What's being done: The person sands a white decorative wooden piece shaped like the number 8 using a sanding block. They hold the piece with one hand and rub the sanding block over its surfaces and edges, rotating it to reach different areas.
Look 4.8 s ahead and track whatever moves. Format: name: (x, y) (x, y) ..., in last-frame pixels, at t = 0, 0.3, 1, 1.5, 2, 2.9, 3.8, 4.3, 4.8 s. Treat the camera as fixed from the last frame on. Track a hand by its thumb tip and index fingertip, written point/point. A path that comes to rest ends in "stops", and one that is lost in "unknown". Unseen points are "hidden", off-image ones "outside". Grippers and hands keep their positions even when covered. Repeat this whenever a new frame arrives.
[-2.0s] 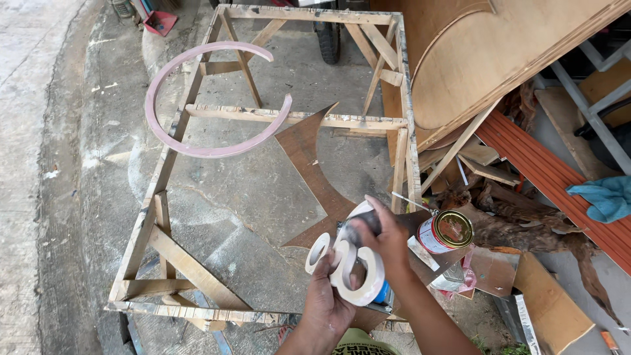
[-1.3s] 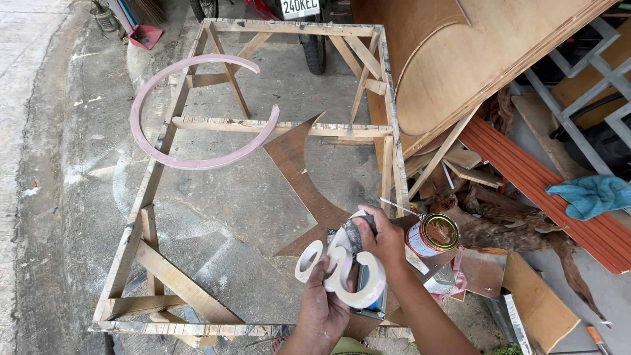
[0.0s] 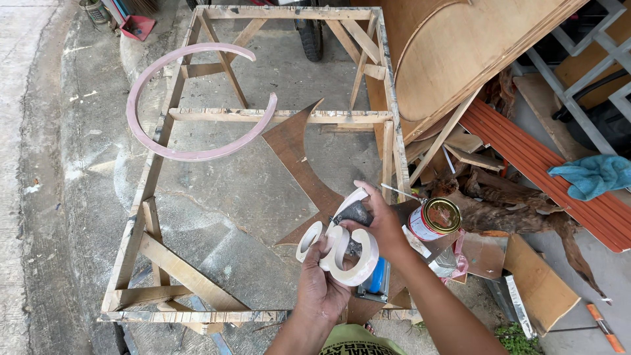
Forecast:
white curly wooden cutout: (337, 247) (339, 247) (337, 244) (330, 244) (326, 241) (299, 235) (326, 249) (326, 250) (335, 248)
dark gray sandpaper block: (355, 214) (354, 215) (356, 202) (345, 210) (343, 202) (454, 169) (370, 212) (401, 202) (382, 218)
left hand: (327, 240)/(330, 237) (328, 241)/(336, 235) (323, 242)/(332, 232) (315, 239)/(321, 233) (313, 238)/(319, 230) (284, 234)/(287, 231) (314, 233)/(322, 235) (315, 238)/(325, 236) (319, 236)/(332, 231)
right hand: (341, 225)/(356, 183) (342, 218)/(359, 183) (358, 195)/(358, 185) (330, 221)/(349, 183) (332, 205)/(345, 186) (475, 156)/(475, 170) (362, 201)/(364, 195) (405, 175)/(401, 177) (378, 205)/(376, 193)

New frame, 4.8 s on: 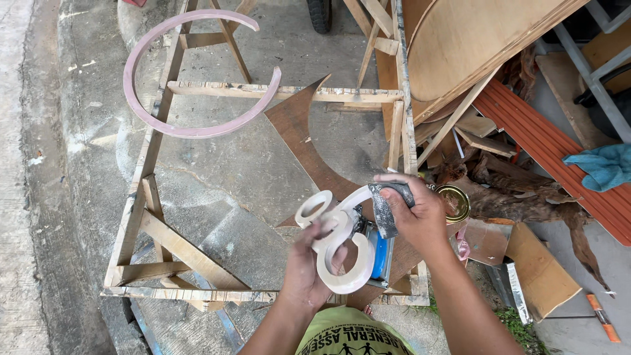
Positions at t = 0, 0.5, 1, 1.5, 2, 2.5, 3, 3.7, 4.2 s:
white curly wooden cutout: (338, 234) (338, 238) (299, 206) (317, 216) (312, 211) (318, 212) (318, 197) (332, 193) (304, 186)
dark gray sandpaper block: (389, 205) (364, 211) (383, 224) (364, 235) (367, 239) (370, 244) (370, 244) (363, 239) (377, 245)
left hand: (322, 221)/(335, 216) (343, 225)/(332, 191) (325, 216)/(328, 215) (343, 224)/(347, 215) (335, 218)/(339, 211) (343, 219)/(349, 212) (347, 217)/(351, 219) (350, 217)/(352, 215) (327, 211)/(326, 208)
right hand: (385, 191)/(383, 178) (366, 205)/(374, 210) (378, 205)/(378, 207) (352, 210)/(356, 208) (357, 215)/(360, 222) (357, 217)/(361, 223) (360, 220)/(364, 226) (353, 204)/(357, 210) (367, 229)/(371, 233)

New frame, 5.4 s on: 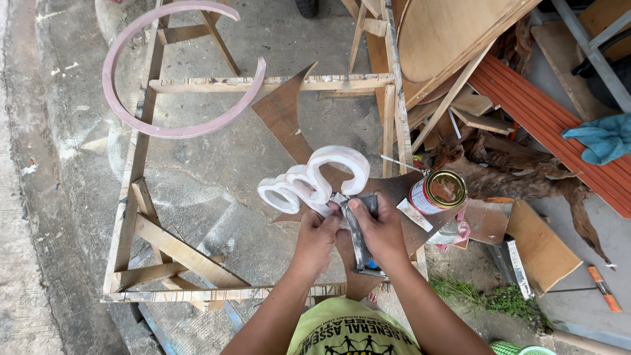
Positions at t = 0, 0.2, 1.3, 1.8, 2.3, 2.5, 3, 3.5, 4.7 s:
white curly wooden cutout: (314, 184) (298, 183) (292, 184) (305, 190) (353, 197) (350, 194) (362, 209) (326, 206) (312, 226)
dark gray sandpaper block: (361, 225) (359, 239) (381, 230) (375, 237) (363, 216) (360, 220) (382, 207) (406, 207) (370, 238)
left hand: (343, 212)/(338, 210) (330, 208)/(326, 206) (314, 221)/(321, 199) (313, 214)/(336, 218) (347, 236)/(356, 233) (345, 234)/(354, 236) (332, 223)/(340, 238) (336, 255)/(334, 215) (342, 244)/(336, 233)
right hand: (356, 201)/(360, 211) (350, 213)/(354, 221) (385, 221)/(386, 211) (373, 226)/(379, 203) (343, 204)/(361, 189) (337, 220)/(352, 202) (376, 189)/(382, 190) (407, 188)/(405, 189) (406, 250)/(398, 232)

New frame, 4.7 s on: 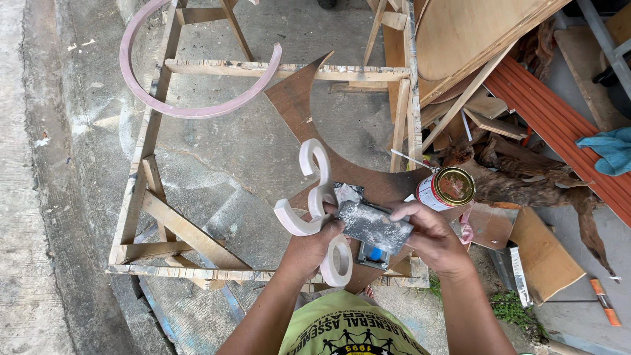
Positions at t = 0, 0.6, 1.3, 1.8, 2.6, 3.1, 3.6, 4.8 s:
white curly wooden cutout: (318, 209) (317, 210) (321, 210) (329, 216) (332, 213) (323, 203) (321, 203) (345, 213)
dark gray sandpaper block: (375, 226) (366, 216) (387, 219) (382, 217) (383, 218) (367, 237) (375, 219) (362, 221)
left hand: (346, 228)/(342, 217) (346, 220)/(343, 214) (337, 234)/(343, 213) (355, 236)/(354, 233) (356, 238)/(353, 232) (351, 221)/(346, 216) (343, 230)/(342, 216) (339, 241)/(340, 221)
right hand: (409, 240)/(402, 222) (368, 222)/(382, 229) (383, 229)/(384, 230) (389, 232)/(373, 230) (392, 213)/(394, 213) (362, 226)/(367, 225) (372, 232)/(372, 232) (347, 204)/(354, 210)

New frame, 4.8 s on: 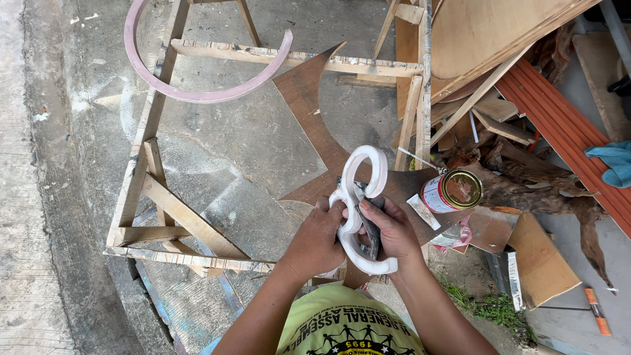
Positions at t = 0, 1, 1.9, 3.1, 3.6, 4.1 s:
white curly wooden cutout: (354, 210) (355, 216) (358, 219) (365, 224) stops
dark gray sandpaper block: (371, 219) (373, 232) stops
left hand: (346, 239)/(348, 218) (372, 239)/(350, 180) (370, 246)/(348, 184) (376, 252)/(359, 187) (377, 247)/(361, 179) (375, 252)/(362, 188)
right hand: (356, 201)/(363, 207) (367, 216)/(372, 220) (363, 211)/(365, 211) (373, 201)/(369, 200) (374, 206)/(369, 208) (366, 197)/(371, 204)

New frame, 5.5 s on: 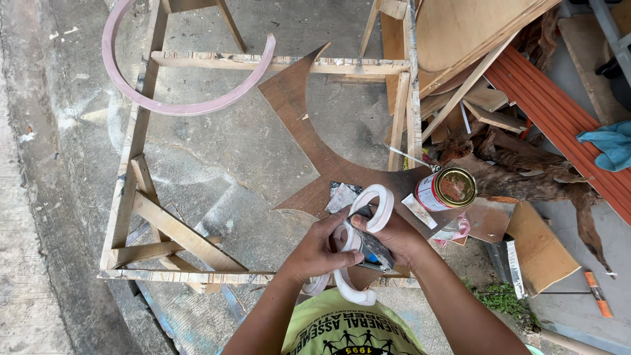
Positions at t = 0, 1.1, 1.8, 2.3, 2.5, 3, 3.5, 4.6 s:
white curly wooden cutout: (352, 242) (348, 248) (339, 248) (341, 247) (340, 243) (341, 246) (342, 241) (343, 241)
dark gray sandpaper block: (371, 242) (370, 250) (361, 245) (362, 243) (356, 235) (364, 240) (360, 235) (362, 230)
left hand: (363, 257)/(361, 205) (357, 267)/(357, 222) (347, 263)/(350, 222) (345, 264)/(348, 221) (350, 258)/(348, 218) (352, 266)/(354, 224) (352, 259)/(352, 222) (353, 256)/(349, 219)
right hand: (348, 219)/(349, 215) (349, 224)/(347, 224) (336, 224)/(337, 221) (338, 226)/(346, 213) (342, 203)/(355, 198) (342, 225)/(342, 216) (346, 210)/(354, 205) (346, 214)/(355, 204)

